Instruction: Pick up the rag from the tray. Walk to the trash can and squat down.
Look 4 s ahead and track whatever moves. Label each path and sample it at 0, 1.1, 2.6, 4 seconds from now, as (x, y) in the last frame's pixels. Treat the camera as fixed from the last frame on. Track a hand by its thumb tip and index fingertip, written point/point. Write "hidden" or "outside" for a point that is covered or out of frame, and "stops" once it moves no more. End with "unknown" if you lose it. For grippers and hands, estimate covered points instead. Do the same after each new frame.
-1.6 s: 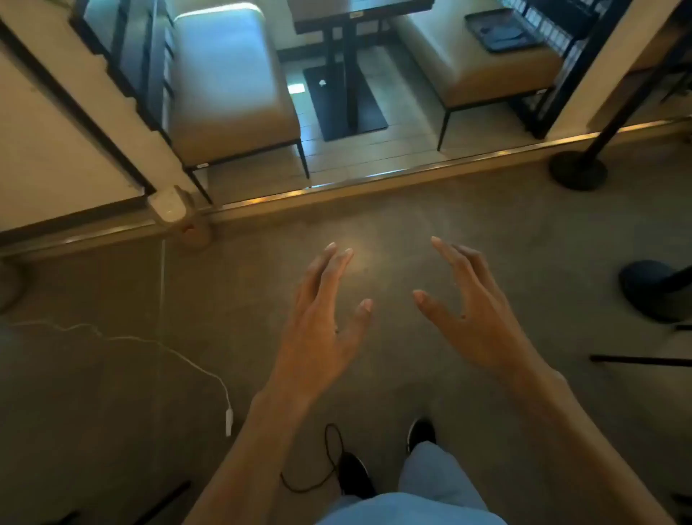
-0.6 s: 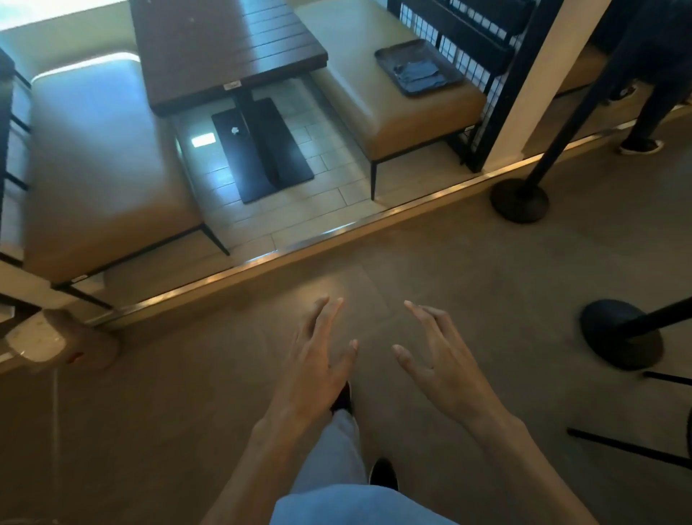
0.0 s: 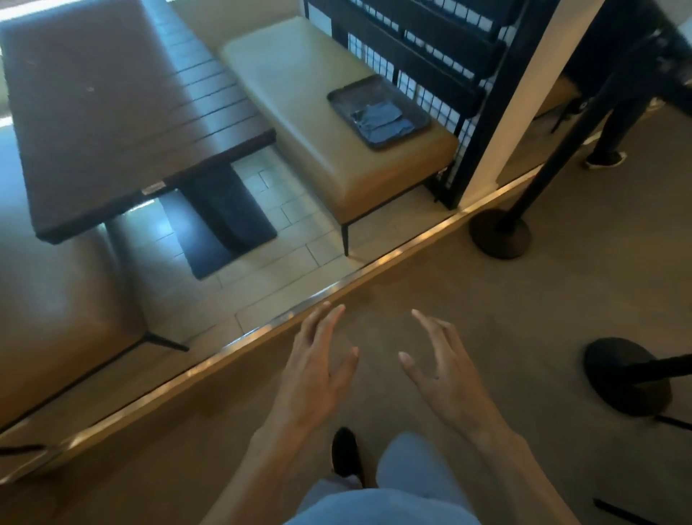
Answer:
blue cloth rag: (383, 121) (383, 121) (386, 115) (362, 26)
left hand: (358, 349)/(343, 300) (402, 104)/(388, 88) (364, 109)/(361, 111) (325, 31)/(319, 23)
right hand: (403, 352)/(414, 308) (434, 93)/(437, 76) (391, 99)/(390, 97) (364, 6)/(356, 6)

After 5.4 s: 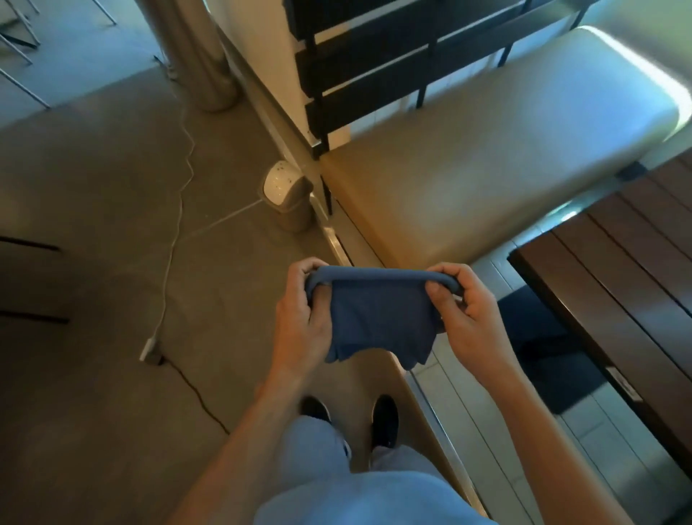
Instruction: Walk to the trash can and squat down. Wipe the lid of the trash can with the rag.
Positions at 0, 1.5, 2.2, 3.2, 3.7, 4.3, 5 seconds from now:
blue cloth rag: (379, 312) (206, 52) (200, 64) (162, 91) (203, 115) (247, 164) (269, 162)
left hand: (328, 276)/(330, 267) (183, 37)/(207, 55) (190, 69)/(205, 80) (159, 91)/(163, 92) (202, 110)/(196, 106) (247, 159)/(255, 155) (269, 158)/(272, 148)
right hand: (432, 286)/(424, 275) (197, 61)/(215, 60) (193, 49)/(202, 50) (168, 90)/(171, 89) (216, 117)/(216, 123) (254, 164)/(257, 168) (293, 164)/(297, 162)

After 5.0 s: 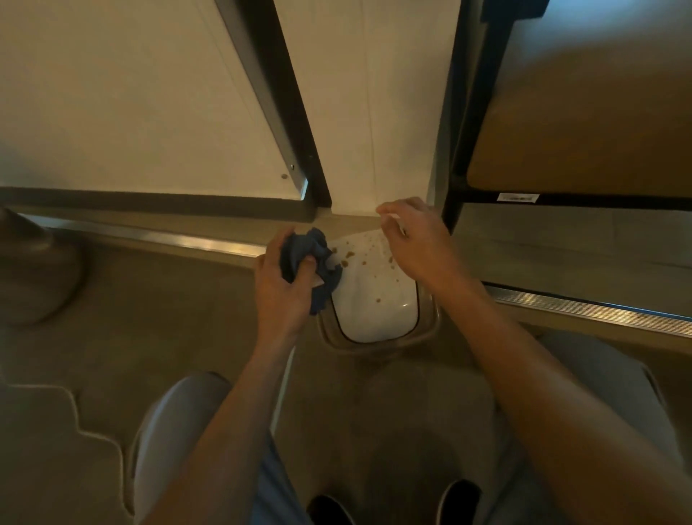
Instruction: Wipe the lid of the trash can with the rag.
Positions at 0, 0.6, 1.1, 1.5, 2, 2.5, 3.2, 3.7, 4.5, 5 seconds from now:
blue cloth rag: (313, 266) (329, 246) (330, 265) (332, 264) (332, 273) (331, 268) (336, 294) (335, 289) (329, 241) (336, 237)
left hand: (307, 256)/(291, 231) (325, 229)/(327, 219) (326, 265)/(327, 247) (340, 276)/(345, 256) (347, 290)/(345, 263) (345, 276)/(339, 256) (352, 295)/(336, 274) (353, 295)/(341, 272) (328, 228)/(320, 220) (330, 224)/(329, 223)
right hand: (386, 216)/(378, 209) (381, 230)/(373, 231) (384, 229)/(378, 234) (382, 229)/(377, 234) (383, 231)/(379, 236) (384, 230)/(377, 235) (385, 234)/(377, 232) stops

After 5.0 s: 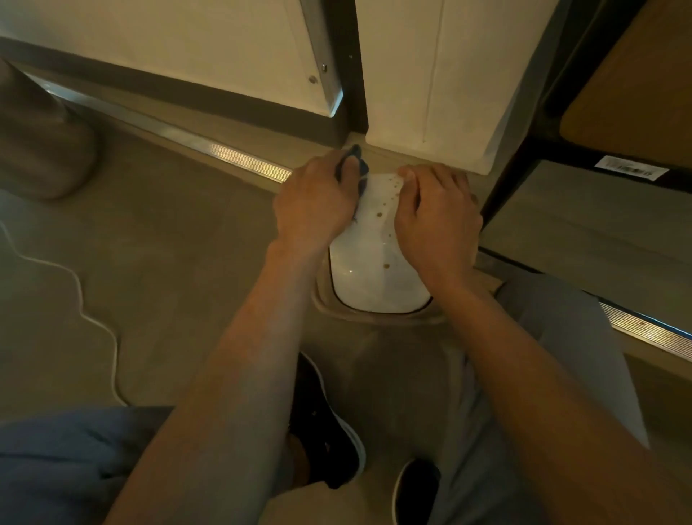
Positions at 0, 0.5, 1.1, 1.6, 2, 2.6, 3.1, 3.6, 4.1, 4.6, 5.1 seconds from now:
blue cloth rag: (354, 173) (356, 183) (358, 176) (356, 187) (345, 193) (346, 178) (337, 200) (330, 204) (333, 190) (340, 189) (341, 198)
left hand: (349, 154)/(350, 153) (369, 181)/(370, 168) (368, 149)/(367, 172) (370, 164)/(374, 171) (361, 180)/(361, 178) (360, 158)/(359, 167) (350, 197)/(348, 185) (337, 196)/(338, 182) (343, 169)/(351, 173) (348, 159)/(355, 166) (346, 183)/(336, 155)

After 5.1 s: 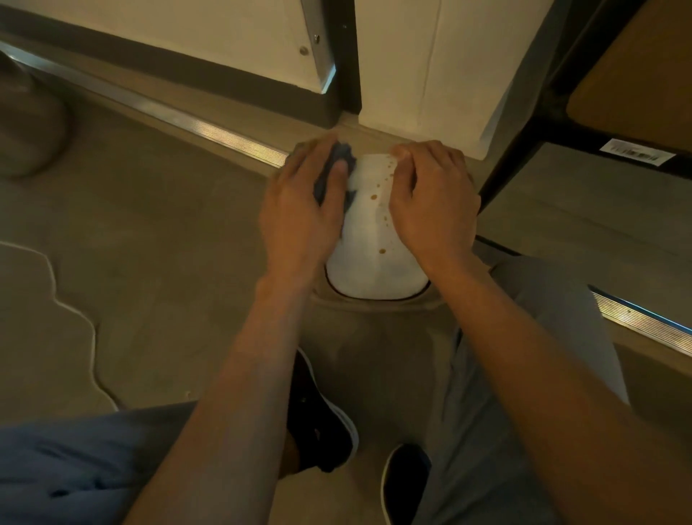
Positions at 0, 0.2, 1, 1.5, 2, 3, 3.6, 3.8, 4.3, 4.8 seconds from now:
blue cloth rag: (335, 179) (331, 175) (337, 247) (333, 184) (355, 161) (367, 149) (338, 164) (330, 184) (350, 179) (334, 195)
left hand: (341, 161)/(330, 131) (347, 172)/(335, 151) (365, 267)/(350, 234) (354, 186)/(341, 155) (363, 151)/(360, 139) (375, 115)/(362, 164) (334, 133)/(344, 151) (333, 181)/(327, 159) (371, 193)/(373, 170) (351, 209)/(349, 186)

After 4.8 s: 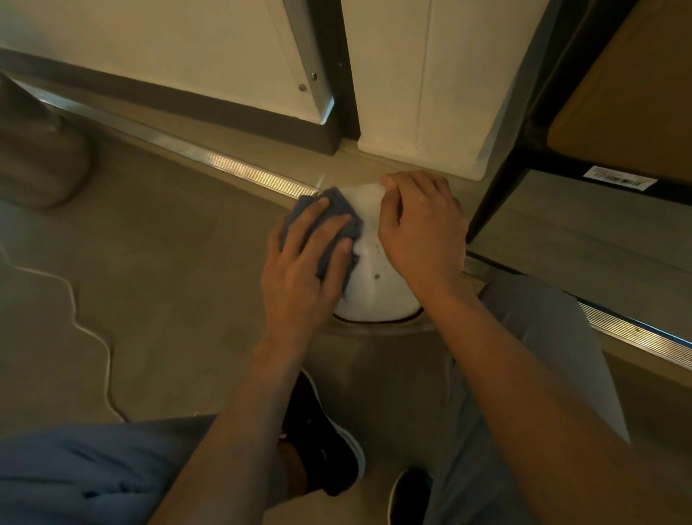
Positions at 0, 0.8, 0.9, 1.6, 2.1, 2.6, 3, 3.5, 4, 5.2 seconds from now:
blue cloth rag: (328, 225) (322, 226) (320, 267) (315, 260) (331, 192) (340, 206) (328, 239) (333, 245) (349, 207) (339, 233)
left hand: (343, 238)/(342, 216) (333, 232)/(325, 206) (340, 278)/(324, 246) (312, 251)/(296, 228) (326, 180)/(325, 170) (346, 206)/(334, 178) (339, 248)/(328, 222) (344, 252)/(332, 229) (351, 188)/(340, 165) (357, 245)/(336, 209)

